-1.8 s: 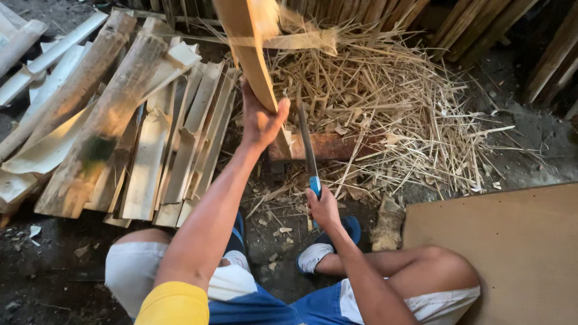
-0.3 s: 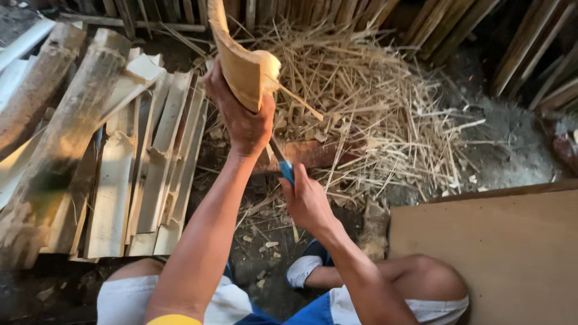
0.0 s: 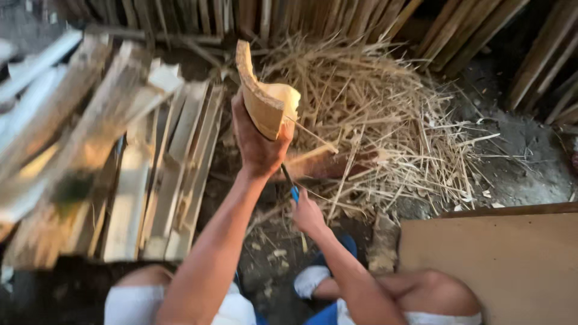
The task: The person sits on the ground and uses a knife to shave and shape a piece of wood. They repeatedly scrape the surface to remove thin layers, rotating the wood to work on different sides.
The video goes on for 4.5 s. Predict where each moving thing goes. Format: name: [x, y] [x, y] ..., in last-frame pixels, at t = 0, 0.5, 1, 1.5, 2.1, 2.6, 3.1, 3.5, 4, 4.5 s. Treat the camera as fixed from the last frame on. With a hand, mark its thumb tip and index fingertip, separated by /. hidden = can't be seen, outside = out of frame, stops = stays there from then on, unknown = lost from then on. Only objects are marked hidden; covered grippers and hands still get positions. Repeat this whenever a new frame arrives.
split bamboo piece: [269, 108] [244, 105] [244, 95] [260, 96] [261, 101] [224, 116] [247, 115] [238, 110] [246, 100] [258, 96]
long knife with blue handle: [289, 179] [282, 122] [278, 158] [288, 158] [295, 181] [292, 199] [312, 184] [291, 172] [288, 170] [281, 172]
left hand: [291, 116]/[247, 83] [267, 116]/[226, 91] [268, 106]/[228, 84] [281, 102]/[240, 83] [281, 106]/[241, 83] [247, 125]/[215, 101] [266, 118]/[232, 95] [260, 115]/[226, 94] [268, 113]/[242, 84] [277, 109]/[248, 78]
right hand: [293, 202]/[303, 191] [293, 185]/[297, 172] [288, 190]/[296, 182] [292, 187]/[299, 185] [290, 193]/[300, 188] [304, 229]/[312, 218] [306, 205]/[311, 211] [287, 197]/[293, 202] [285, 197]/[293, 202] [283, 200]/[290, 203]

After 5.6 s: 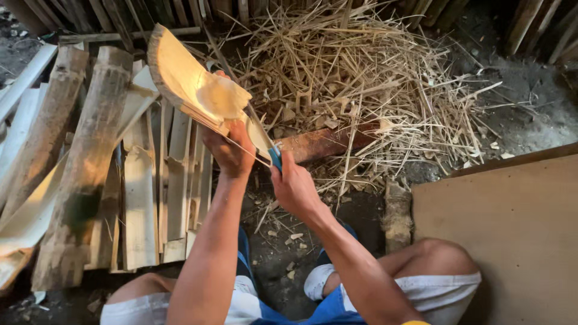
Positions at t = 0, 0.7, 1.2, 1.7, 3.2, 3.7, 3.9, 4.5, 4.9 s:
split bamboo piece: [217, 104] [213, 104] [212, 97] [230, 98] [222, 97] [211, 90] [195, 97] [231, 112] [222, 113]
long knife with blue handle: [256, 122] [272, 144] [275, 147] [276, 145] [275, 158] [284, 154] [295, 167] [281, 131] [279, 132]
left hand: [234, 115]/[214, 81] [230, 115]/[221, 90] [230, 111]/[218, 86] [248, 112]/[231, 80] [232, 116]/[212, 96] [226, 114]/[210, 100] [210, 107]/[210, 104] [243, 122]/[241, 115] [234, 131]/[238, 115]
right hand: [274, 169]/[281, 154] [282, 171]/[290, 155] [282, 179]/[291, 165] [281, 179]/[290, 173] [279, 176]/[289, 173] [297, 193]/[306, 185] [301, 192]/[310, 187] [308, 191]/[303, 201] [299, 179]/[297, 192]

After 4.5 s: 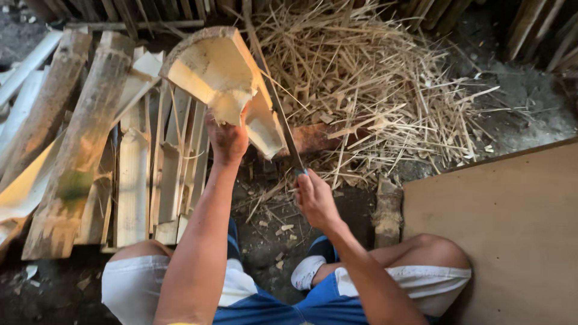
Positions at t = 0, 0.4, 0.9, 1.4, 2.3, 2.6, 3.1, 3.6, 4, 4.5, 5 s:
split bamboo piece: [233, 95] [224, 96] [230, 92] [199, 96] [207, 88] [220, 84] [216, 94] [205, 96] [185, 102] [169, 110] [183, 109]
long knife with blue handle: [282, 117] [279, 119] [276, 114] [295, 159] [285, 141] [292, 152] [289, 146] [298, 160] [303, 158] [361, 69] [324, 71]
left hand: [244, 105]/[243, 98] [235, 114]/[239, 98] [238, 119]/[236, 112] [220, 108]/[209, 95] [246, 92]/[184, 78] [258, 93]/[199, 79] [255, 120]/[201, 91] [245, 117]/[216, 99] [259, 126]/[245, 104] [263, 134]/[252, 114] [268, 136]/[257, 118]
right hand: [304, 178]/[300, 188] [297, 167]/[295, 179] [294, 173]/[293, 180] [303, 185]/[306, 202] [295, 172]/[295, 184] [299, 175]/[300, 183] [300, 177]/[296, 184] [305, 185]/[304, 198] [307, 194]/[311, 195] [323, 134]/[329, 124] [315, 130]/[315, 132]

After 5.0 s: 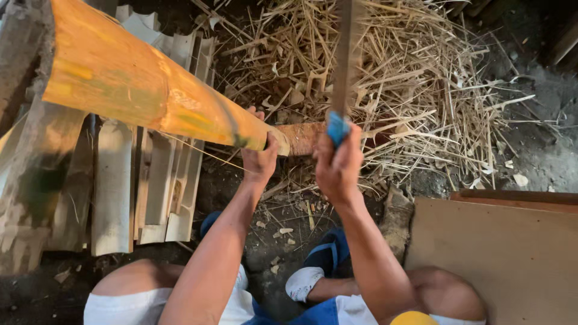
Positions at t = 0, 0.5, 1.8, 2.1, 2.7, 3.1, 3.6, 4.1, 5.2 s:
split bamboo piece: [172, 99] [157, 108] [186, 101] [164, 98] [226, 54] [320, 124] [304, 77] [248, 81] [242, 79]
long knife with blue handle: [343, 72] [316, 86] [290, 141] [292, 123] [298, 151] [301, 159] [307, 158] [305, 139] [287, 138]
left hand: [268, 136]/[257, 115] [270, 136]/[252, 114] [278, 138]/[264, 118] [271, 138]/[259, 119] [281, 136]/[276, 105] [294, 84]/[306, 86] [298, 97]/[297, 81] [269, 88]/[230, 44] [283, 85]/[214, 28]
right hand: [326, 140]/[326, 141] [313, 151]/[317, 147] [295, 171]/[305, 166] [298, 174]/[307, 168] [297, 184]/[302, 186] [299, 186]/[301, 191] [299, 194]/[303, 197] [300, 186]/[307, 184] [295, 173]/[300, 164]

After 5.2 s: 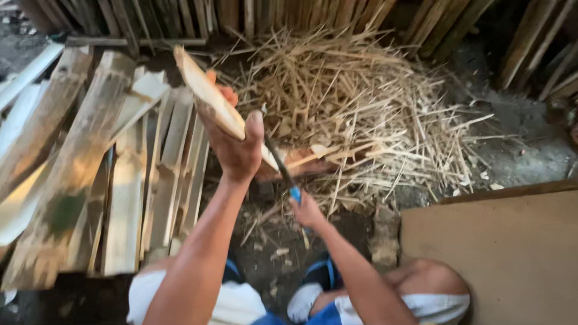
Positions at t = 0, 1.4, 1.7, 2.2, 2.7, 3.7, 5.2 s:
split bamboo piece: [226, 113] [216, 106] [223, 105] [214, 114] [212, 118] [191, 122] [185, 107]
long knife with blue handle: [281, 167] [281, 116] [288, 164] [300, 177] [263, 141] [273, 158] [294, 181]
left hand: [257, 115]/[204, 79] [251, 113]/[202, 80] [259, 115]/[211, 86] [249, 123]/[202, 92] [224, 124]/[209, 90] [198, 121]/[182, 98] [192, 108]/[194, 100]
right hand: [289, 198]/[294, 190] [296, 181]/[303, 176] [295, 188]/[304, 190] [306, 201]/[314, 198] [280, 198]/[288, 178] [276, 183]/[286, 177] [299, 207]/[309, 194]

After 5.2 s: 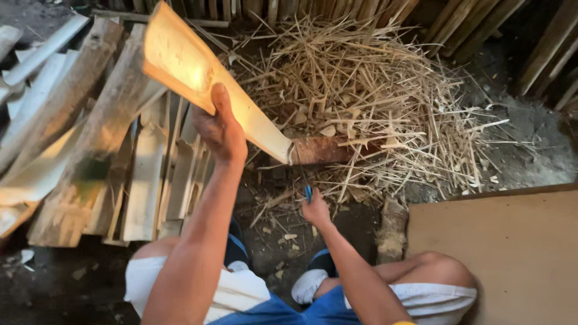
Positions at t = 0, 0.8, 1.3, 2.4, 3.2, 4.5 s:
split bamboo piece: [212, 86] [242, 86] [245, 86] [236, 90] [228, 91] [185, 126]
long knife with blue handle: [303, 173] [284, 117] [286, 118] [277, 117] [295, 164] [292, 145]
left hand: [220, 87]/[221, 80] [247, 89]/[246, 90] [252, 90]/[252, 94] [271, 98]/[219, 82] [259, 103]/[206, 87] [273, 143]/[259, 123]
right hand: [306, 199]/[316, 188] [300, 185]/[305, 184] [297, 185]/[303, 184] [286, 188]/[291, 185] [298, 200]/[305, 202] [299, 178]/[307, 177]

